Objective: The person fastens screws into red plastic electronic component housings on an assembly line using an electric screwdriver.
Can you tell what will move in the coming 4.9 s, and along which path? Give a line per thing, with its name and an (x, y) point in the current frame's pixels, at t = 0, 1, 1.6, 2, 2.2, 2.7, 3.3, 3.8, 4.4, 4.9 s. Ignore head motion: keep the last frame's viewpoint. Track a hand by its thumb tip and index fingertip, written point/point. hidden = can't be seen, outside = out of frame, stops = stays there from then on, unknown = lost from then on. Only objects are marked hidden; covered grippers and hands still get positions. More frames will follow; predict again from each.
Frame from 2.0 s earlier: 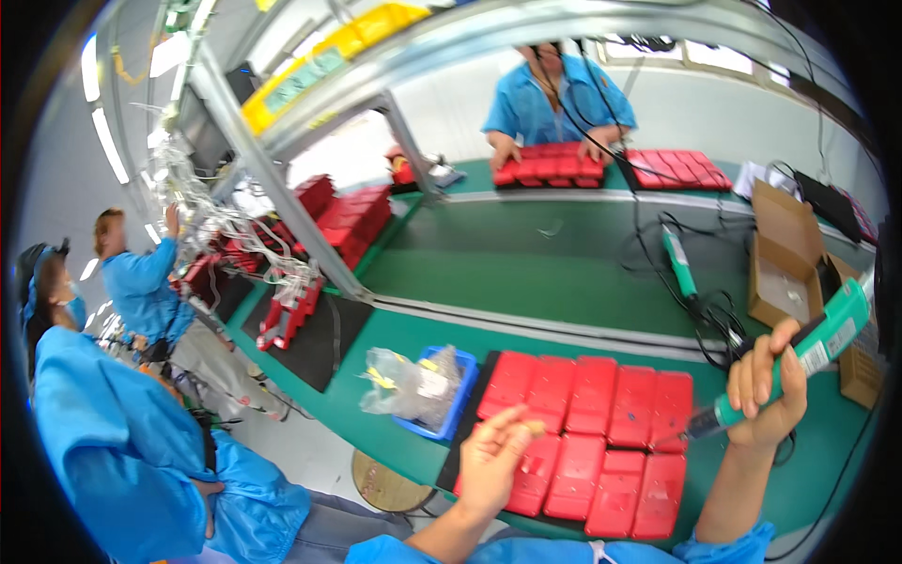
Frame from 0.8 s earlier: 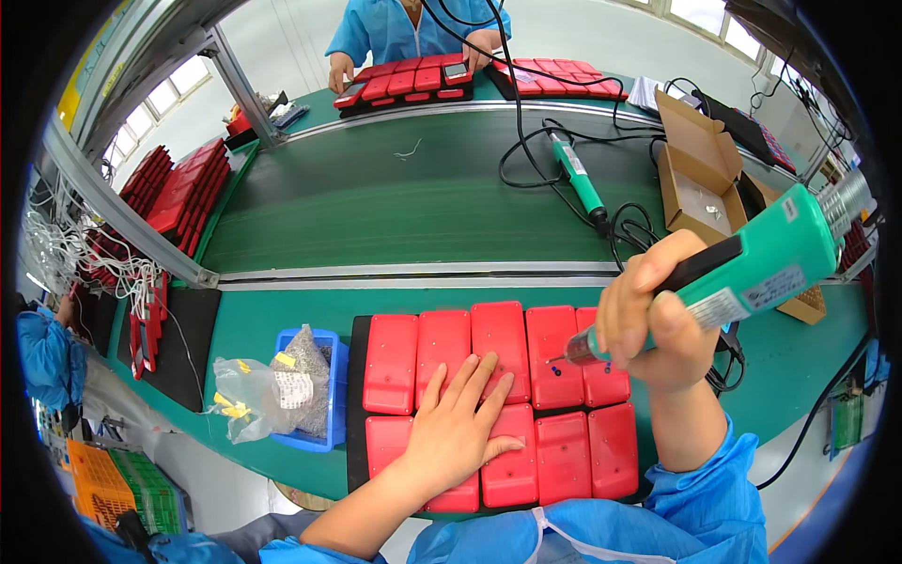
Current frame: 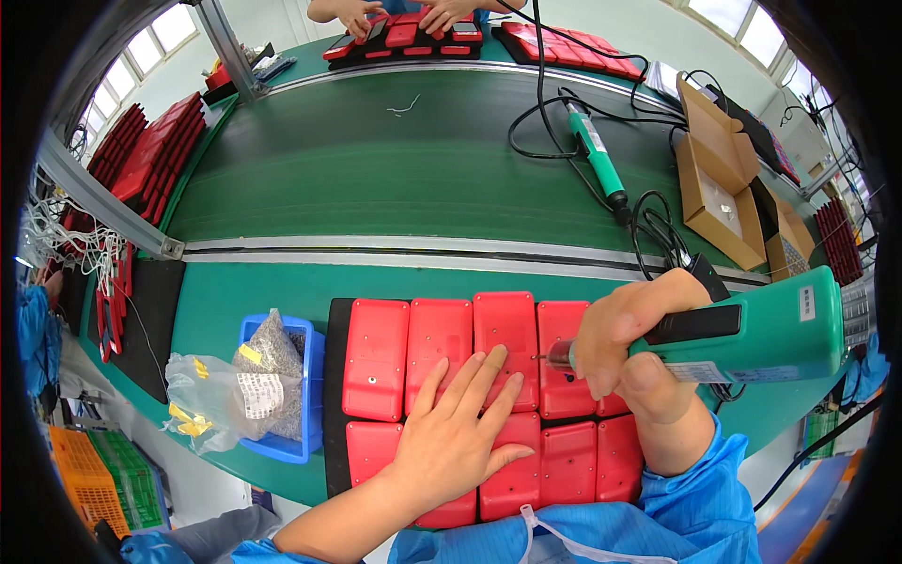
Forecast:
green electric screwdriver: (722, 338) (708, 352) (705, 280) (802, 316) (799, 342) (774, 381) (760, 379) (742, 368) (767, 373) (831, 404)
right hand: (626, 373)/(624, 314) (563, 371)/(591, 334) (552, 320)/(571, 299) (770, 295)/(762, 232) (819, 310)/(805, 280) (777, 365)/(775, 361) (767, 366)/(761, 365) (750, 367)/(757, 350) (769, 369)/(765, 356) (849, 395)/(853, 352)

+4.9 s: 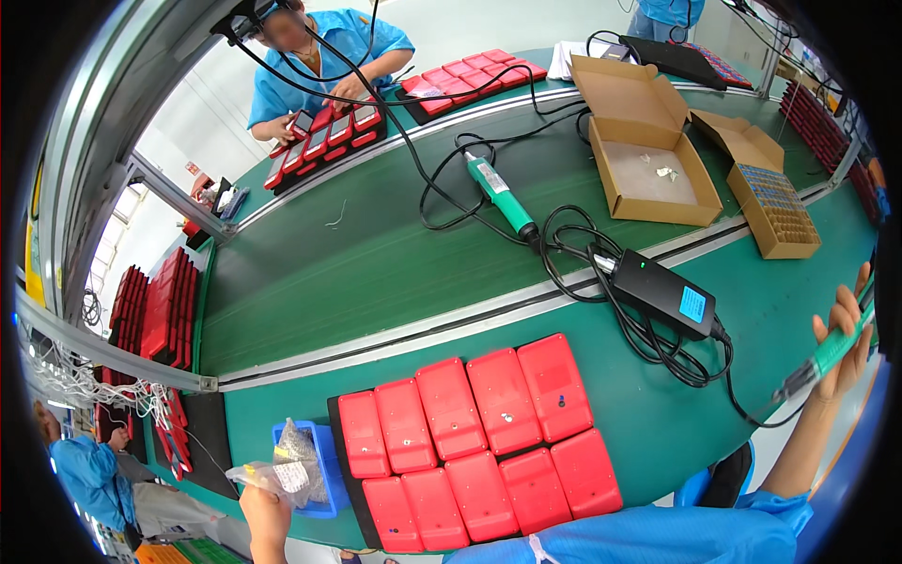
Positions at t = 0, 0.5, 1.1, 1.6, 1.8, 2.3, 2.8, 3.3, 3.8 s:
green electric screwdriver: (840, 343) (779, 329) (752, 337) (754, 362) (758, 378) (781, 406) (755, 490) (721, 557) (713, 563)
left hand: (279, 489)/(281, 482) (237, 501)/(238, 494) (264, 486)/(258, 476) (264, 495)/(262, 478) (265, 491)/(265, 475) (247, 553)/(255, 549) (536, 550)/(548, 554) (563, 527)/(578, 530) (568, 526)/(587, 528)
right hand: (859, 327)/(854, 268) (806, 329)/(792, 270) (782, 331)/(770, 278) (791, 337)/(780, 285) (795, 351)/(782, 295) (807, 386)/(793, 319) (780, 483)/(784, 438) outside/(747, 544) outside/(734, 557)

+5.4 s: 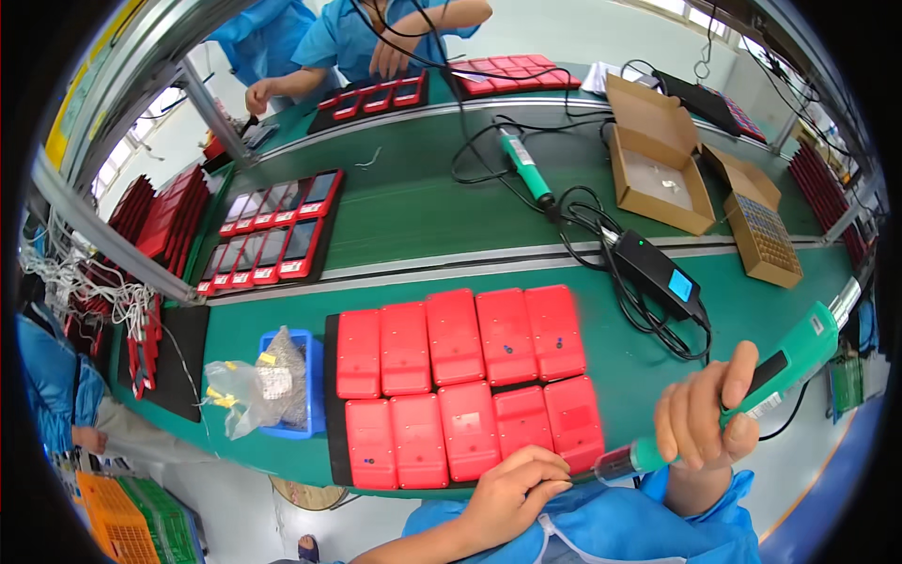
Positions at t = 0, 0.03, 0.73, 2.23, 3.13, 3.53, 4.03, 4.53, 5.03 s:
green electric screwdriver: (740, 398) (738, 396) (733, 312) (625, 222) (605, 229) (620, 218) (636, 236) (629, 212) (607, 200)
left hand: (565, 487)/(566, 481) (565, 485)/(566, 478) (554, 430)/(540, 372) unknown
right hand: (735, 429)/(734, 391) (734, 427)/(732, 387) (731, 329)/(725, 289) (562, 244)/(568, 215) (536, 255)/(544, 228) (594, 247)/(600, 213) (618, 273)/(621, 234) (568, 235)/(575, 206) (546, 232)/(547, 201)

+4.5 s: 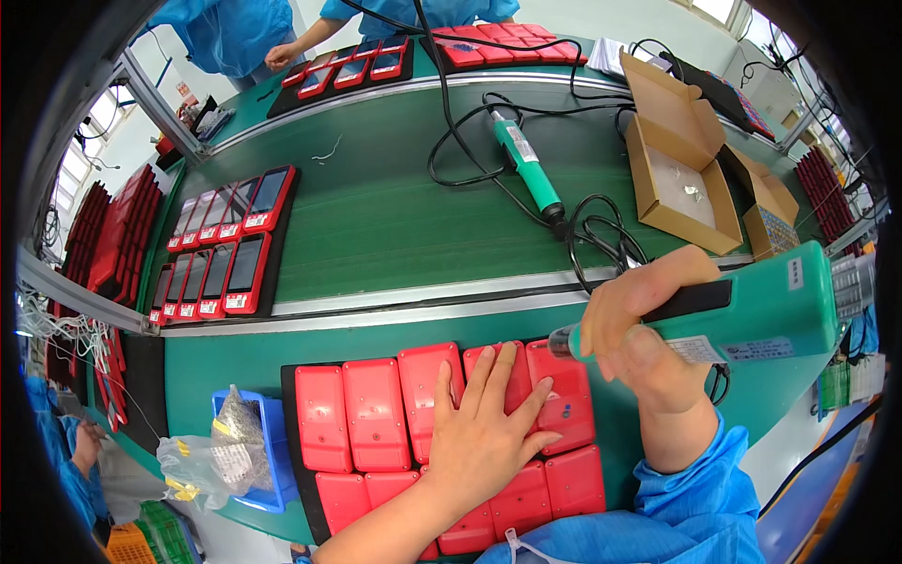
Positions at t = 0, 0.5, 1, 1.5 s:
green electric screwdriver: (712, 317) (686, 297) (681, 300) (667, 311)
right hand: (612, 336)/(628, 289) (578, 328)/(586, 279) (563, 332)/(572, 282) (551, 345)/(574, 285)

